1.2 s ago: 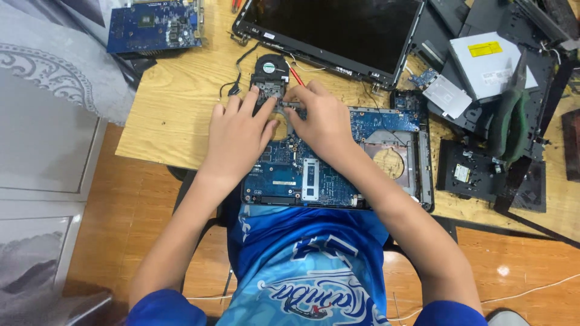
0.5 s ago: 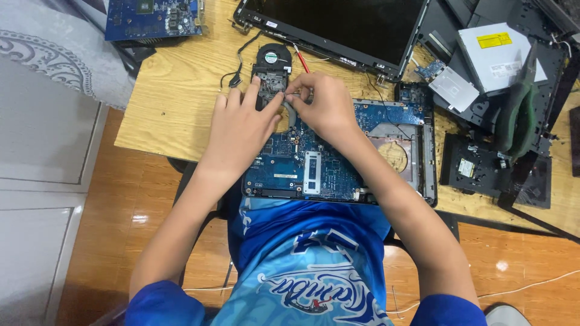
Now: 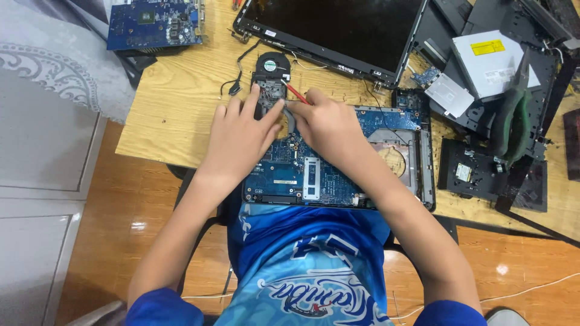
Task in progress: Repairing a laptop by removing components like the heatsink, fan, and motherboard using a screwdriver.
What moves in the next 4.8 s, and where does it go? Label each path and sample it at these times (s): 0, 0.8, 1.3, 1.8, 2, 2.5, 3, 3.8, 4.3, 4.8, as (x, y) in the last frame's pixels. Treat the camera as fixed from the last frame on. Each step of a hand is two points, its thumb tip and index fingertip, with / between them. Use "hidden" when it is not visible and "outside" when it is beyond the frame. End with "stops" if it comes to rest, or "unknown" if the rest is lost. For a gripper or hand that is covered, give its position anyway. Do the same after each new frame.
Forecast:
red precision screwdriver: (298, 95) (301, 94) (303, 102) (303, 113) stops
left hand: (277, 125)/(280, 99) (281, 134)/(279, 103) (283, 126)/(264, 85) (272, 114)/(256, 86) (273, 115)/(255, 85) (275, 118)/(261, 85) (276, 115)/(264, 87) (276, 118)/(263, 95) (274, 118)/(263, 92) (275, 117)/(268, 90)
right hand: (296, 118)/(291, 105) (295, 122)/(294, 108) (294, 132)/(292, 106) (291, 142)/(295, 108) stops

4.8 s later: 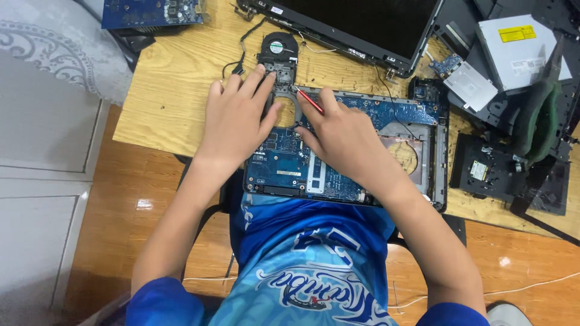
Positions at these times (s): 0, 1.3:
left hand: (279, 103)/(272, 73) (266, 110)/(268, 77)

